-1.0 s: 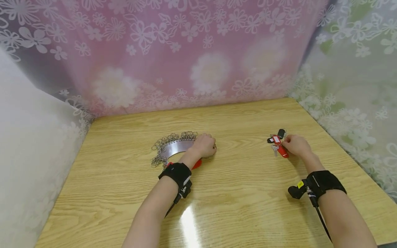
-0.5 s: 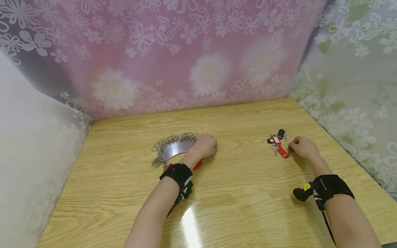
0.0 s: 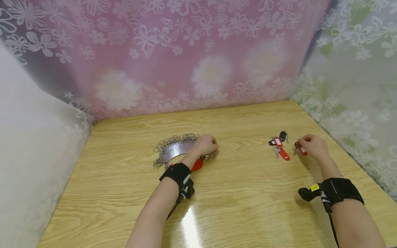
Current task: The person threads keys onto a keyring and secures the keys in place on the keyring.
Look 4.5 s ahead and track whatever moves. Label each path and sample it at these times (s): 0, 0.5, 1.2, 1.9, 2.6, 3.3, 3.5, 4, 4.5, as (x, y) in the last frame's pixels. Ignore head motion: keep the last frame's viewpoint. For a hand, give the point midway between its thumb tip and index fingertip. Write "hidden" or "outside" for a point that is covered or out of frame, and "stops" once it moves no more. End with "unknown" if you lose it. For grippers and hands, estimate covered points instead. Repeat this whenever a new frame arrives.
key with red tag: (300, 149) (295, 136) (290, 127) (265, 133) (252, 137) (250, 136) (244, 137) (229, 142) (224, 145)
left hand: (220, 147) (213, 145) (213, 147) (213, 147) (210, 146) (209, 146) (212, 147) (215, 145) (213, 142)
right hand: (301, 140) (301, 129) (298, 119) (261, 122) (248, 129) (245, 128) (240, 129) (226, 136) (220, 137)

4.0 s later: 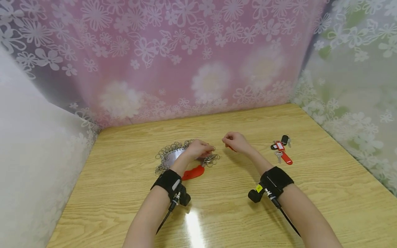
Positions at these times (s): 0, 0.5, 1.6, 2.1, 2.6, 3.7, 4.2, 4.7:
key with red tag: (230, 147) (225, 149) (216, 150) (214, 151) (215, 153) stops
right hand: (226, 141) (220, 141) (213, 142) stops

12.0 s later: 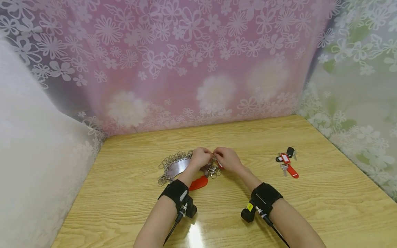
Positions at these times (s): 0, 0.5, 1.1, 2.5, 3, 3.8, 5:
key with red tag: (219, 163) (220, 164) (220, 164) (225, 159) (227, 160) (229, 164) (233, 166)
left hand: (215, 155) (216, 157) (216, 157) (223, 161) (212, 153) (210, 155) (205, 154)
right hand: (216, 154) (217, 155) (217, 155) (227, 158) (227, 160) (228, 163) (296, 140)

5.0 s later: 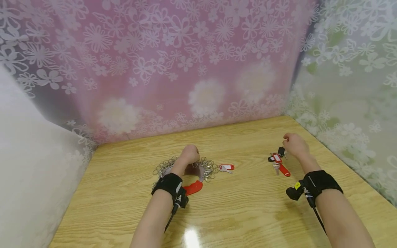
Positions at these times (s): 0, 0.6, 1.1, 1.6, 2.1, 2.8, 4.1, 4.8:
key with black tag: (282, 152) (280, 152) (281, 150) (282, 137) (256, 142) (225, 156) (221, 163) (221, 163)
right hand: (285, 139) (285, 148) (288, 145) (286, 131) (253, 132) (222, 148) (218, 153) (216, 153)

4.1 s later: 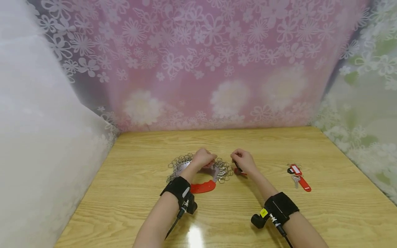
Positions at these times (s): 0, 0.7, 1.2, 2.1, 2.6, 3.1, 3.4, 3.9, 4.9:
key with black tag: (237, 166) (236, 166) (231, 167) (224, 167) (224, 167) (224, 168) (223, 168) (223, 167) (221, 165)
right hand: (234, 156) (233, 155) (228, 157) (223, 157) (222, 157) (222, 157) (220, 156) stops

